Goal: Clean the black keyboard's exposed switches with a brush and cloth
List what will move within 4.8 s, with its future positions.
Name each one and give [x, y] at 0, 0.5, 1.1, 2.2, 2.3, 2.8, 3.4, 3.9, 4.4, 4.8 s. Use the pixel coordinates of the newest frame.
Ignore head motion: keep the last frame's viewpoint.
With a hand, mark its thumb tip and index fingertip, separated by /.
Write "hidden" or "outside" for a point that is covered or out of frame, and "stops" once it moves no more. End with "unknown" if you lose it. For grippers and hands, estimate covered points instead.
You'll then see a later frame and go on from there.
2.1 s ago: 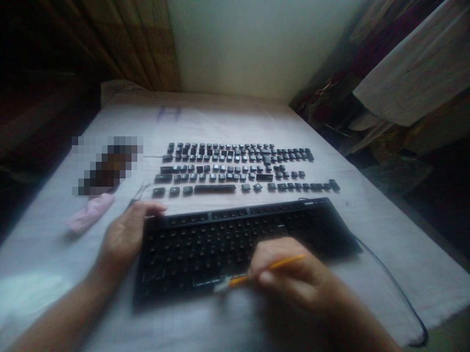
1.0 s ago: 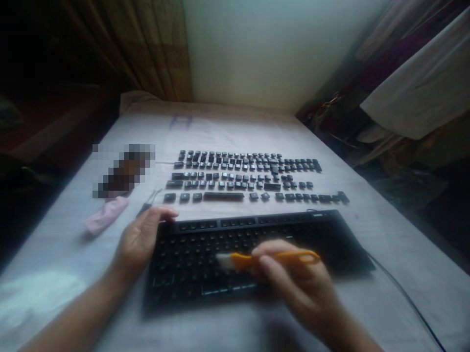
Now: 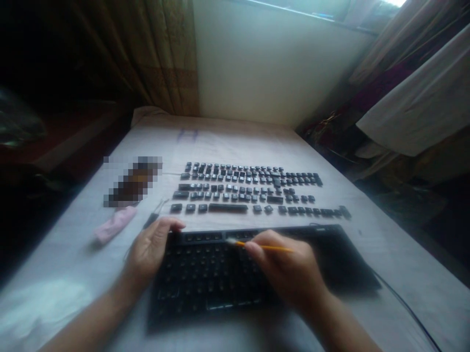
orange-handled brush: [258, 246] [234, 237] [239, 246] [225, 245] [219, 251] [216, 247] [201, 291] [212, 264] [204, 259] [197, 269]
left hand: [171, 221]/[180, 229] [168, 219]/[181, 228] [168, 219]/[181, 228] [155, 208]/[160, 207] [154, 210]/[160, 204] [167, 222]/[171, 206] stops
right hand: [249, 240]/[251, 254] [223, 235]/[226, 249] [227, 240]/[234, 257] [210, 242]/[214, 258] [207, 245]/[213, 261] [203, 245]/[204, 261] [191, 284]/[192, 303] [201, 260]/[194, 278] [200, 264]/[188, 266] [195, 273]/[178, 278]

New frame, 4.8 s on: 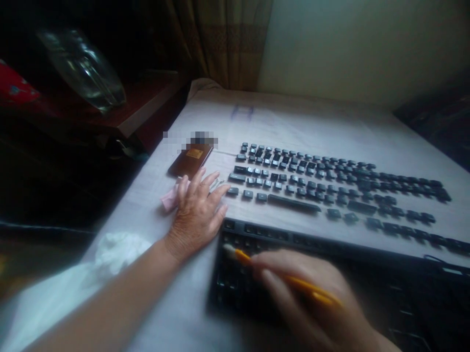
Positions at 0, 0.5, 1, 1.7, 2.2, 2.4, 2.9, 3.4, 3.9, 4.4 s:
orange-handled brush: [278, 275] [278, 318] [270, 268] [295, 277] [290, 301] [297, 305] [357, 337] [385, 346] [363, 345] [323, 327]
right hand: [272, 277]/[252, 277] [266, 302]/[249, 312] [256, 269]/[253, 269] [281, 270]/[278, 282] [283, 296]/[284, 318] [287, 305]/[281, 317] [333, 328]/outside [367, 344]/outside [337, 321]/outside [319, 334]/[315, 346]

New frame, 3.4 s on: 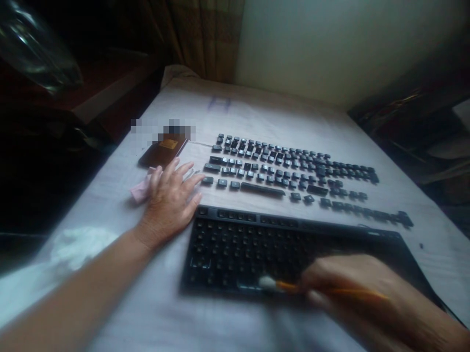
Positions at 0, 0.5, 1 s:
orange-handled brush: [317, 289] [301, 291] [275, 284]
right hand: [305, 290]/[310, 310] [284, 277]/[284, 301] [271, 290]/[268, 300]

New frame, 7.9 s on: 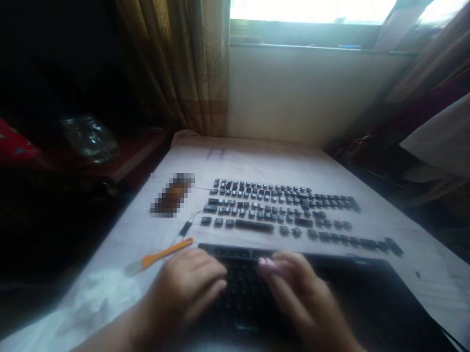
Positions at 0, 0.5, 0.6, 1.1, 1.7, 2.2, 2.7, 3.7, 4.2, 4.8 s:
small pink cloth: [267, 266] [248, 269] [235, 273] [194, 272] [205, 272] [208, 271] [198, 269] [198, 269] [201, 269] [215, 270]
left hand: [218, 277]/[225, 271] [195, 256]/[204, 245] [195, 256]/[204, 246] [197, 257]/[204, 247] [196, 256]/[202, 245] [202, 271]/[206, 271] [203, 280]/[205, 271] [194, 270]/[205, 250] [195, 278]/[205, 249] [191, 282]/[200, 249]
right hand: [269, 273]/[265, 267] [264, 277]/[247, 274] [247, 276]/[234, 277] [204, 273]/[202, 280] [217, 272]/[215, 282] [215, 276]/[210, 272] [213, 277]/[202, 272] [210, 270]/[210, 283] [211, 273]/[210, 285] [230, 273]/[224, 279]

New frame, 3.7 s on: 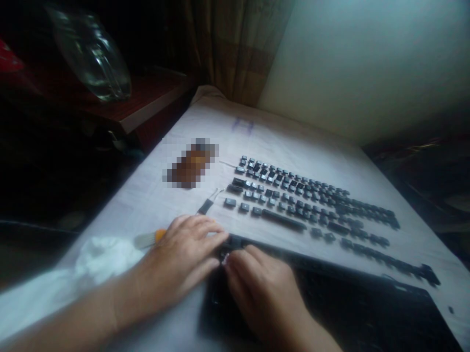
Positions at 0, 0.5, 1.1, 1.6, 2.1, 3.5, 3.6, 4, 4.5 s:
small pink cloth: [225, 260] [230, 262] [240, 262] [262, 270] [253, 266] [268, 265] [266, 266] [278, 270] [296, 275]
left hand: [215, 256]/[231, 237] [214, 263]/[230, 235] [207, 265]/[224, 234] [212, 260]/[228, 233] [217, 260]/[229, 232] stops
right hand: [236, 262]/[233, 276] [237, 265]/[234, 278] [253, 266]/[247, 272] [273, 269]/[270, 282] [264, 270]/[261, 279] [275, 271]/[269, 276] [275, 270]/[269, 276] [287, 276]/[278, 279] [307, 280]/[298, 283]

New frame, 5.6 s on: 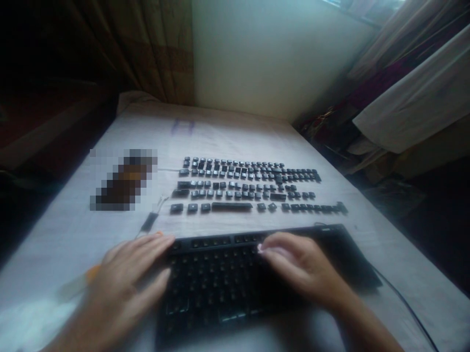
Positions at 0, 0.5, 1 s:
small pink cloth: [261, 249] [279, 248] [272, 253]
right hand: [266, 250]/[261, 257] [282, 252]/[273, 247] [276, 253]/[270, 257]

